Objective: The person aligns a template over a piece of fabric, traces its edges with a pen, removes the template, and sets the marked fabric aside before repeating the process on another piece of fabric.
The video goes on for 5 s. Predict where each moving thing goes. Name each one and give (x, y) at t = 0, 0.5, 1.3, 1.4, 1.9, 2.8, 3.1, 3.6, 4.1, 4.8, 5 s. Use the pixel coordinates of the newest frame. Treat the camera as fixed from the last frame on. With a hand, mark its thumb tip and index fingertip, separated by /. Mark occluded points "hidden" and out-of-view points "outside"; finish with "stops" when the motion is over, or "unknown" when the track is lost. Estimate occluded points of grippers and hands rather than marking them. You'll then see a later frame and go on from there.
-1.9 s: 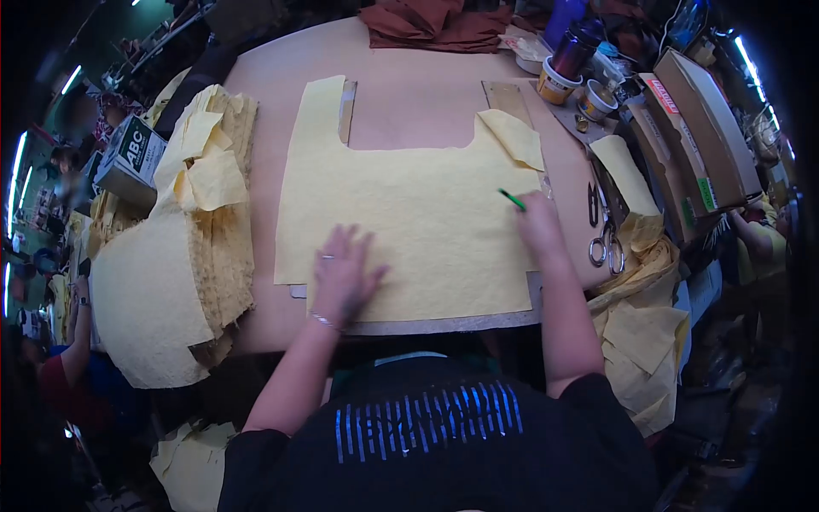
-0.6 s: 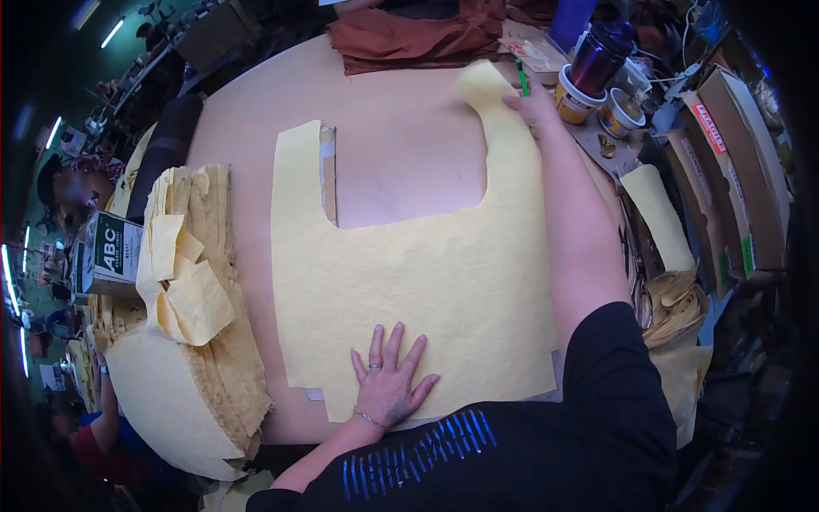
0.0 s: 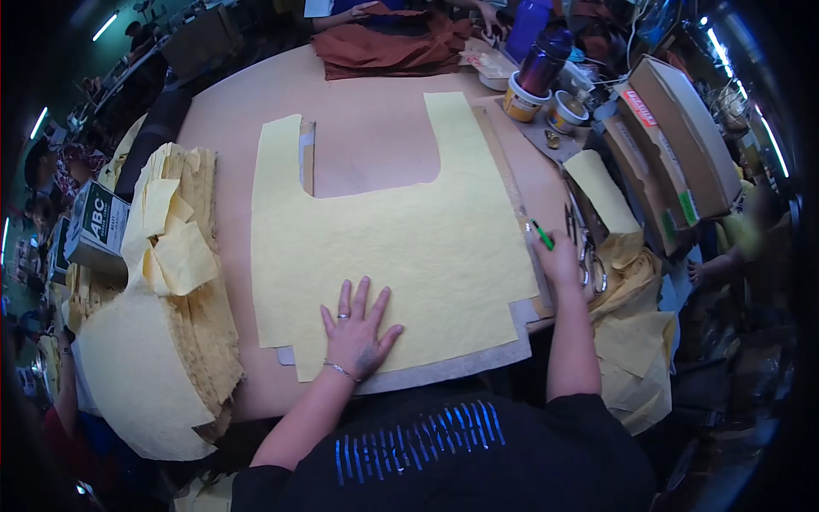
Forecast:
yellow U-shaped fabric piece: (390, 262) (386, 282) (390, 269) (390, 268) (378, 187) stops
gray U-shaped template: (454, 366) (532, 228) (639, 229) (640, 217) (685, 271) (418, 298) (386, 282) (389, 265) (391, 250) stops
green pen: (543, 236) (561, 218) (651, 227) (649, 238) (683, 265) (626, 254) (529, 224) (522, 213) (522, 190) (527, 212) (528, 214)
left hand: (399, 329)/(384, 292) (386, 365)/(368, 326) unknown
right hand: (536, 240)/(546, 237) (532, 233)/(531, 216) (633, 198)/(642, 201) (632, 211)/(637, 216) (671, 232)/(680, 227) (599, 254)/(604, 230) (510, 235)/(516, 228) (510, 224)/(530, 216) (508, 209)/(523, 204) (516, 235)/(528, 224) (519, 237)/(530, 226)

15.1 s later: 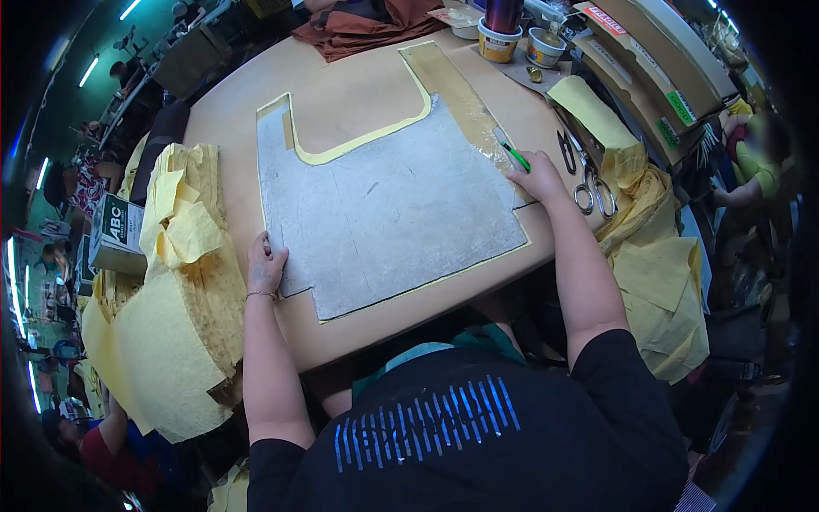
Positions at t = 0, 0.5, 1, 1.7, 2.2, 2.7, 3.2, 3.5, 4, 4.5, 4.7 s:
green pen: (517, 157) (519, 158) (524, 153) (518, 170) (343, 303) (409, 276) (555, 214) (400, 283) (343, 307) (561, 209) (566, 202)
left hand: (285, 252)/(266, 233) (286, 251)/(266, 234) (288, 266)/(261, 235) (327, 295)/(292, 251) (334, 302)/(301, 252) unknown
right hand: (508, 177)/(516, 154) (510, 176)/(517, 151) (514, 171)/(520, 154) (499, 171)/(495, 173) (323, 317)/(330, 309) (388, 295)/(393, 287) (535, 227)/(539, 225) (379, 296)/(383, 291) (323, 320)/(330, 314) (543, 223)/(547, 222) (545, 201)/(549, 200)

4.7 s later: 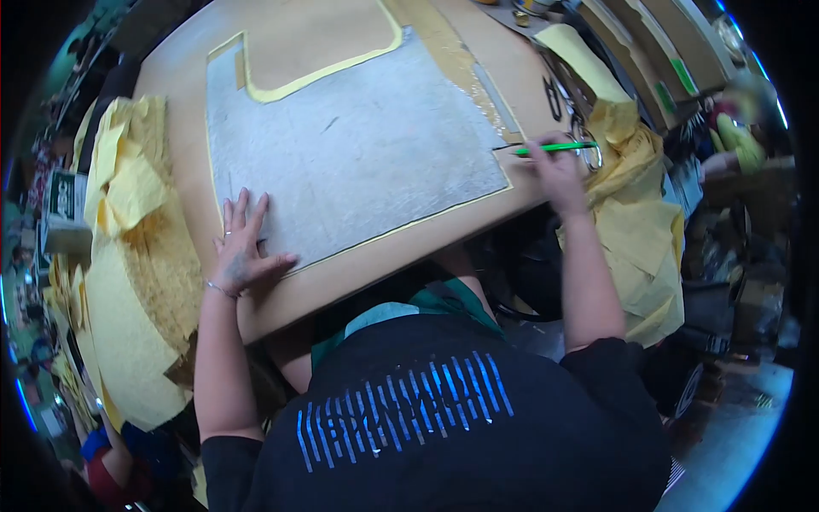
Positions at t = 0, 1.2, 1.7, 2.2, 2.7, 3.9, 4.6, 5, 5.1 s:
green pen: (555, 147) (539, 197) (570, 202) (306, 144) (202, 218) (195, 67) (201, 224) (197, 145) (198, 110)
left hand: (295, 261)/(270, 197) (479, 203)/(487, 169) (470, 169)/(468, 149) (307, 171)/(290, 152) (287, 149)/(260, 127) (286, 139)/(264, 122) unknown
right hand: (532, 144)/(535, 144) (513, 182)/(520, 178) (543, 202)/(547, 202) (290, 167)/(298, 159) (211, 244)/(215, 228) (193, 85)/(197, 80) (209, 251)/(211, 240) (202, 169)/(203, 161) (200, 133)/(202, 126)

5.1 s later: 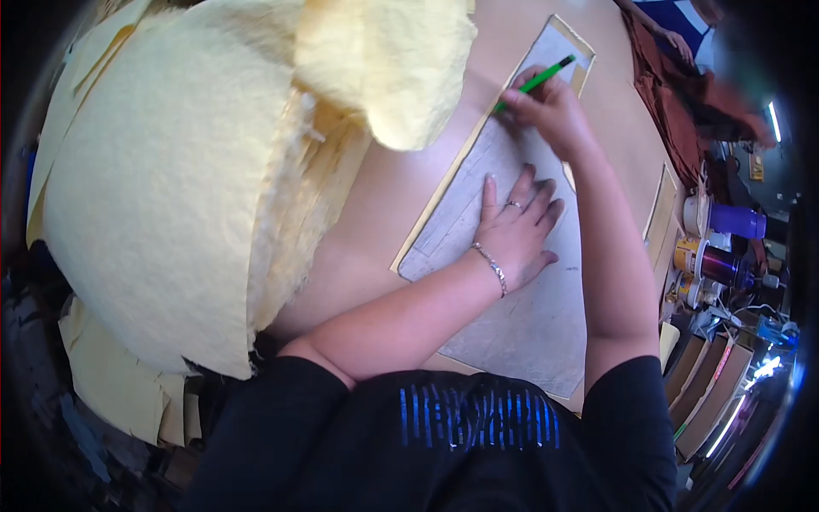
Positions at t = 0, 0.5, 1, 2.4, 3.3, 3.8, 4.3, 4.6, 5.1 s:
green pen: (537, 81) (619, 111) (619, 196) (566, 103) (566, 104) (565, 104) (565, 103) (605, 122) (602, 23)
left hand: (553, 255)/(557, 201) (552, 265)/(560, 206) (559, 168)/(566, 144) (560, 18)/(552, 13) (561, 23)/(550, 15) (560, 18)/(548, 9) (569, 24)/(568, 21) (565, 51)/(562, 40) (576, 58)/(577, 46)
right hand: (506, 95)/(512, 91) (596, 93)/(592, 101) (610, 177)/(605, 184) (561, 128)/(575, 128) (570, 129)/(573, 129) (570, 135)/(573, 128) (569, 136)/(571, 129) (604, 132)/(602, 128) (588, 13)/(585, 15)

